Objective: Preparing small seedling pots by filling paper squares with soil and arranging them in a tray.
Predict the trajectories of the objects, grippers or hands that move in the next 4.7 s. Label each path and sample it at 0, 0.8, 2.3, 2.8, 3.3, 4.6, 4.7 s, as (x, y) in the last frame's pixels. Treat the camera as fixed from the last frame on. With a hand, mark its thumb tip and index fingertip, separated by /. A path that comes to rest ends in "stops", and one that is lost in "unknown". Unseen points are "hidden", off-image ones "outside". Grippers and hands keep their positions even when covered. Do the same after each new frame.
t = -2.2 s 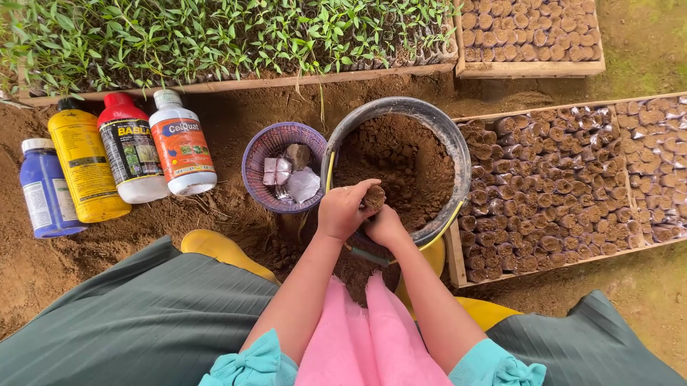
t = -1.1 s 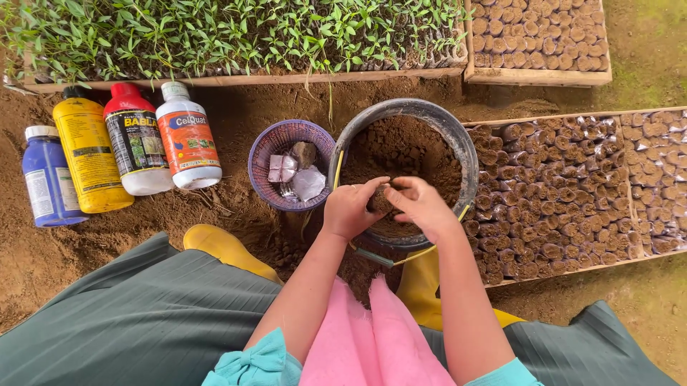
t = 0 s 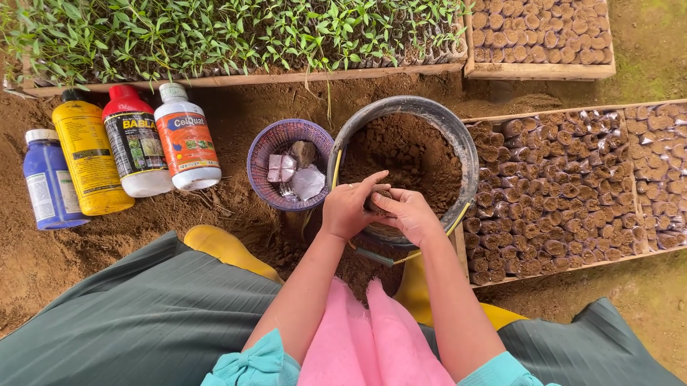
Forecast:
small soil-filled seedling pot: (377, 202) (379, 200) (376, 201) (376, 201) (378, 201) (536, 136) (528, 125)
left hand: (390, 210)/(386, 174) (386, 205)/(384, 168) (385, 205)/(382, 170) (385, 209)/(382, 170) (384, 202)/(383, 168) (300, 212)/(322, 216) (330, 238)/(329, 210)
right hand: (372, 195)/(373, 192) (366, 205)/(376, 186) (370, 202)/(372, 190) (373, 199)/(372, 190) (370, 201)/(374, 190) (536, 138)/(536, 139) (526, 126)/(527, 127)

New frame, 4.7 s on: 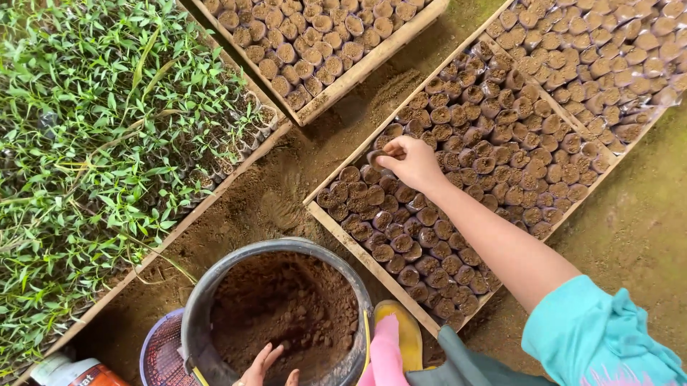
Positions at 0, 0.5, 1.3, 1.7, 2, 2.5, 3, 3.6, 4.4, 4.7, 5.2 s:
small soil-filled seedling pot: (378, 160) (364, 163) (361, 163) (361, 163) hidden hidden hidden hidden hidden hidden hidden
small clear plastic seedling pot: hidden hidden hidden hidden hidden hidden hidden (228, 378) (268, 369) (248, 383) (249, 373)
left hand: (287, 377)/(273, 342) (296, 377)/(281, 341) (290, 363)/(285, 342) (281, 370)/(275, 357) outside outside/(206, 384) outside/(209, 384) outside (248, 383)/outside outside outside
right hand: (377, 160)/(382, 156) (364, 158)/(366, 155) (399, 171)/(375, 150) (308, 285)/(292, 292) (301, 342)/(294, 341) outside (223, 358)/(223, 326) (236, 381)/(228, 376) (273, 352)/(271, 345) (281, 342)/(292, 329) (272, 372)/(269, 356)

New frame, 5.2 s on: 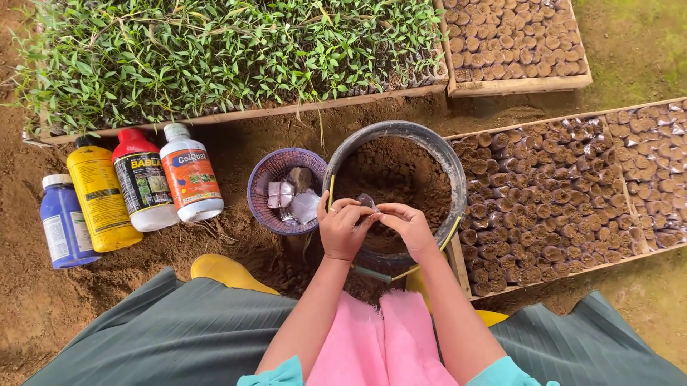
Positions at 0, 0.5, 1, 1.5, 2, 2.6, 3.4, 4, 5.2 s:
left hand: (376, 211)/(370, 215) (375, 209)/(371, 213) (365, 208)/(370, 210) (360, 208)/(371, 207) (364, 208)/(372, 206) stops
right hand: (377, 216)/(376, 207) (387, 210)/(386, 209) (396, 208)/(391, 204) (378, 219)/(384, 197) (399, 219)/(389, 211) (370, 232)/(373, 225) (375, 236)/(373, 225) (382, 207)/(380, 193) (377, 213)/(380, 210)

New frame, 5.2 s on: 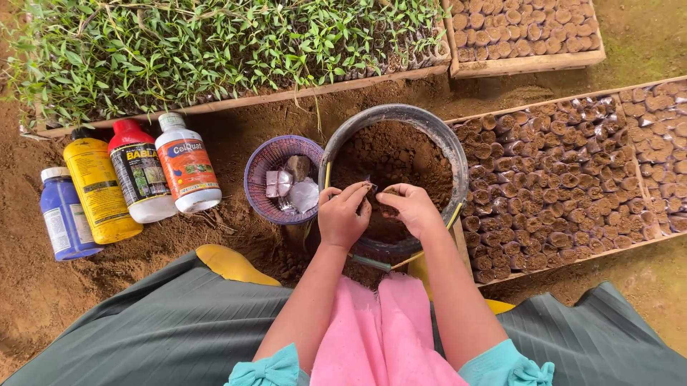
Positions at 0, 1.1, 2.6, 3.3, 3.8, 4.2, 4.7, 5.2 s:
right hand: (376, 198)/(380, 196) (376, 196)/(378, 182) (373, 227)/(369, 216) (381, 195)/(378, 178) (377, 194)/(378, 190) (387, 220)/(377, 214) (366, 224)/(364, 215) (370, 197)/(373, 194)

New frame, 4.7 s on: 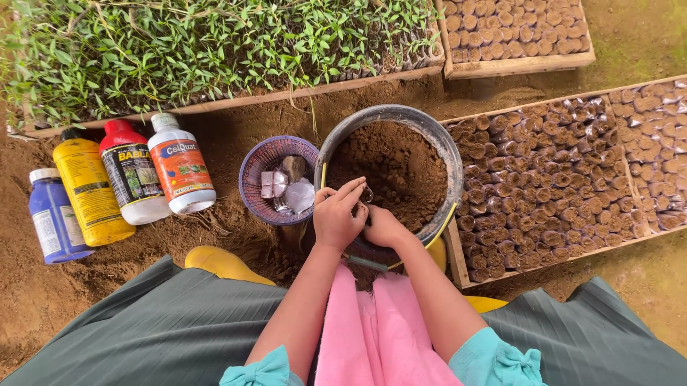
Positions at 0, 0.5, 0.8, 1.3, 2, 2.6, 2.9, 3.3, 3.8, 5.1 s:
left hand: (356, 202)/(365, 184) (357, 202)/(366, 184) (362, 205)/(365, 177) (371, 208)/(367, 196) (367, 204)/(365, 195) (366, 202)/(364, 191) (364, 204)/(362, 193) (367, 202)/(361, 194) (364, 203)/(365, 191) (361, 206)/(363, 183)
right hand: (361, 225)/(359, 216) (366, 198)/(369, 195) (390, 194)/(387, 190) (382, 194)/(384, 194) (380, 204)/(378, 190) (378, 209)/(370, 200) (369, 219)/(367, 209) (372, 203)/(378, 195) (376, 197)/(388, 186) (373, 204)/(377, 197)

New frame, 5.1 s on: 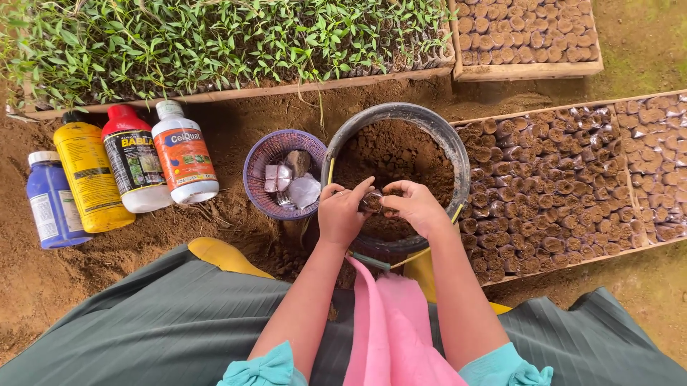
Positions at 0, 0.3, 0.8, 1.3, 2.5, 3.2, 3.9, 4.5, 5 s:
right hand: (380, 201)/(384, 195) (373, 195)/(381, 192) (377, 199)/(384, 190) (380, 194)/(384, 189) (375, 203)/(380, 194) (382, 194)/(384, 186) (373, 219)/(368, 216) (391, 210)/(388, 200) (392, 193)/(389, 175)

